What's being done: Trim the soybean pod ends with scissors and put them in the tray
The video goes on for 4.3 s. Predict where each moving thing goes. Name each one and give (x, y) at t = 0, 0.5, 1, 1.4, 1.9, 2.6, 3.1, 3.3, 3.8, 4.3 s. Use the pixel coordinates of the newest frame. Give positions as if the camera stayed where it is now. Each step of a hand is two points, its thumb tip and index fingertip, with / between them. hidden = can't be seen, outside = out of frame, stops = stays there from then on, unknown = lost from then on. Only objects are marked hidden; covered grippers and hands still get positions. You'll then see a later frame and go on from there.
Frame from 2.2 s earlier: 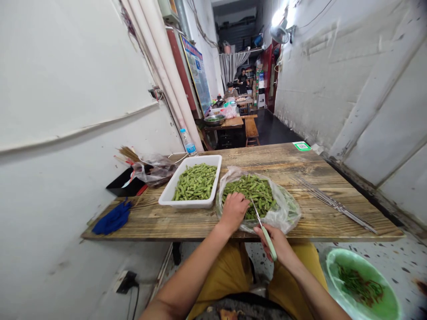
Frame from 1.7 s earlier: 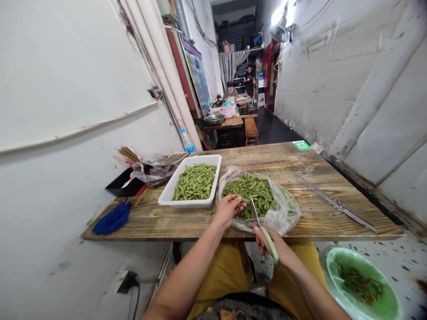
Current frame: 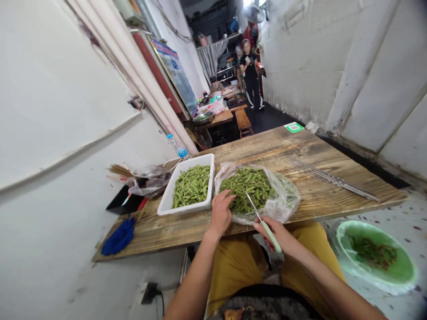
green soybean pod: hidden hidden hidden hidden hidden hidden hidden hidden (233, 186) (246, 193)
left hand: (225, 207)/(236, 200) (232, 202)/(237, 200) (235, 199)/(236, 198) (242, 198)/(243, 199) (243, 199)/(242, 199) (245, 199)/(243, 203) (212, 185)/(212, 180) (213, 181)/(214, 176) (234, 187)/(235, 185) (249, 196)/(249, 193)
right hand: (253, 226)/(254, 227) (260, 225)/(260, 227) (260, 228)/(259, 229) (251, 225)/(254, 228) (250, 225)/(256, 228) (251, 221)/(250, 224) (253, 220)/(252, 223) (254, 219)/(252, 224) (256, 220)/(255, 223) (253, 217)/(255, 221)

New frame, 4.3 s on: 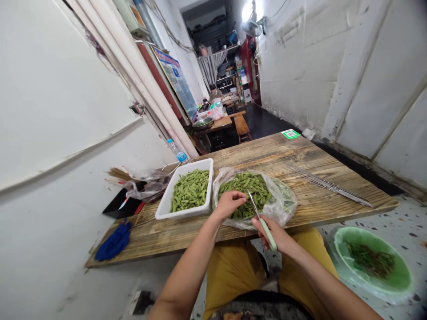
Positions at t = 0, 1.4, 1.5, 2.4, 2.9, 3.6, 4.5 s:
green-handled scissors: (260, 220) (255, 221) (255, 221) (258, 220) (255, 229) (253, 224) (254, 222)
green soybean pod: (244, 197) (235, 200) (238, 201) hidden hidden hidden hidden
green soybean pod: hidden hidden hidden hidden (236, 208) (239, 207) (225, 201)
left hand: (247, 200)/(247, 198) (235, 194)/(230, 195) (237, 196)/(233, 197) (222, 199)/(222, 202) (236, 208)/(239, 210) (242, 208)/(240, 209) (224, 197)/(223, 198)
right hand: (251, 221)/(253, 226) (247, 219)/(253, 235) (247, 218)/(253, 234) (253, 219)/(257, 232) (247, 229)/(253, 240) (245, 228)/(249, 233) (247, 224)/(252, 235)

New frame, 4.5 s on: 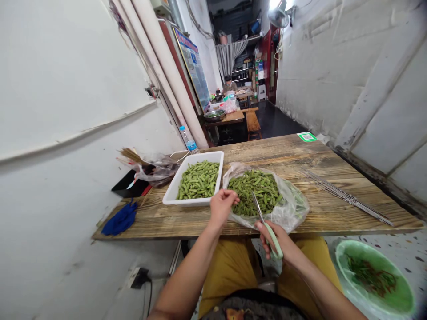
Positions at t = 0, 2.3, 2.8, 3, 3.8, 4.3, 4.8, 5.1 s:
green-handled scissors: (264, 222) (265, 224) (266, 224) (266, 224) (272, 222) (269, 224) (266, 225) (264, 225)
left hand: (235, 192)/(233, 193) (251, 207)/(252, 211) (252, 199)/(253, 197) (253, 199)/(252, 199) (207, 180)/(207, 176) (237, 200)/(237, 204) (255, 205)/(251, 206) (253, 202)/(248, 201)
right hand: (256, 223)/(260, 235) (256, 228)/(254, 225) (258, 224)/(257, 225) (258, 225)/(256, 226) (264, 222)/(262, 225) (262, 226)/(260, 228) (257, 227)/(258, 229) (255, 227)/(262, 234)

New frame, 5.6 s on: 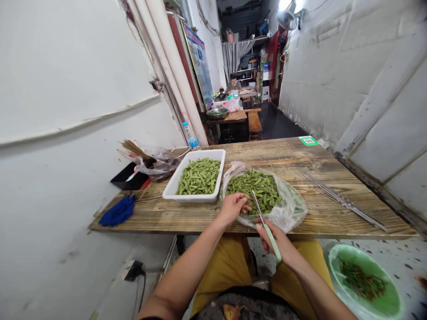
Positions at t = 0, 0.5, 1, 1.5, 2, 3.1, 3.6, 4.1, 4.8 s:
green-handled scissors: (264, 223) (263, 223) (274, 219) (310, 218) (309, 208) (281, 170) (299, 185) (274, 173) (299, 159)
clear plastic bag of soybean pods: (261, 196) (261, 196) (261, 196) (259, 196) (258, 196) (251, 191) (254, 194) (257, 200) (263, 186)
green soybean pod: (248, 199) (249, 208) (217, 176) hidden hidden hidden hidden hidden hidden
left hand: (251, 198)/(251, 200) (252, 205)/(250, 213) (219, 179)/(220, 175) (274, 203)/(272, 189) (247, 193)/(248, 187) (229, 196)/(228, 203) (274, 191)/(280, 189) unknown
right hand: (256, 227)/(253, 223) (256, 229)/(254, 224) (267, 223)/(265, 221) (301, 218)/(298, 217) (303, 206)/(299, 211) (273, 178)/(278, 171) (294, 187)/(299, 185) (272, 173)/(276, 173) (295, 163)/(297, 158)

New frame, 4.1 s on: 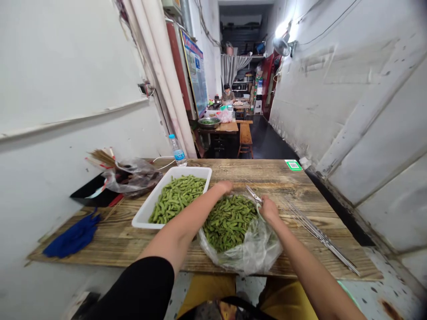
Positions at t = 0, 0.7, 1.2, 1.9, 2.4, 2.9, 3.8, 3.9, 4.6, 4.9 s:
green-handled scissors: (259, 201) (282, 192) (256, 213) (282, 213) (333, 238) (265, 252) stops
clear plastic bag of soybean pods: (239, 228) (245, 220) (245, 221) (248, 225) (246, 219) stops
green soybean pod: hidden hidden hidden hidden hidden (245, 224) (244, 226) (240, 224) (229, 212) hidden
right hand: (257, 201)/(260, 200) (279, 197)/(281, 191) (255, 218)/(258, 212) (278, 216)/(282, 213) (329, 243)/(309, 230) (258, 255)/(256, 252) (253, 255)/(252, 254) (255, 255)/(251, 253) (255, 252)/(253, 255) (259, 252)/(254, 252)

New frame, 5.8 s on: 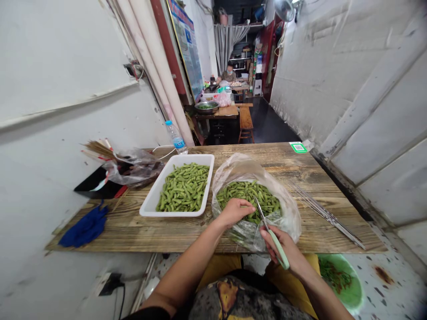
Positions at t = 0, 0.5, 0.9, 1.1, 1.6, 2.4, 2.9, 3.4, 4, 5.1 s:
green soybean pod: (254, 210) (249, 205) (251, 208) (236, 198) hidden hidden hidden hidden hidden hidden
left hand: (256, 209)/(255, 210) (253, 202)/(247, 205) (254, 203)/(248, 207) (239, 192)/(235, 196) (233, 210)/(240, 206) (246, 216)/(245, 219) (247, 219)/(246, 220) (253, 205)/(250, 207) (248, 206)/(247, 206) (245, 215)/(247, 213)
right hand: (261, 233)/(260, 236) (262, 232)/(257, 234) (258, 232)/(258, 238) (260, 232)/(259, 236) (262, 232)/(259, 236) (258, 236)/(255, 236) (257, 241)/(255, 236) unknown

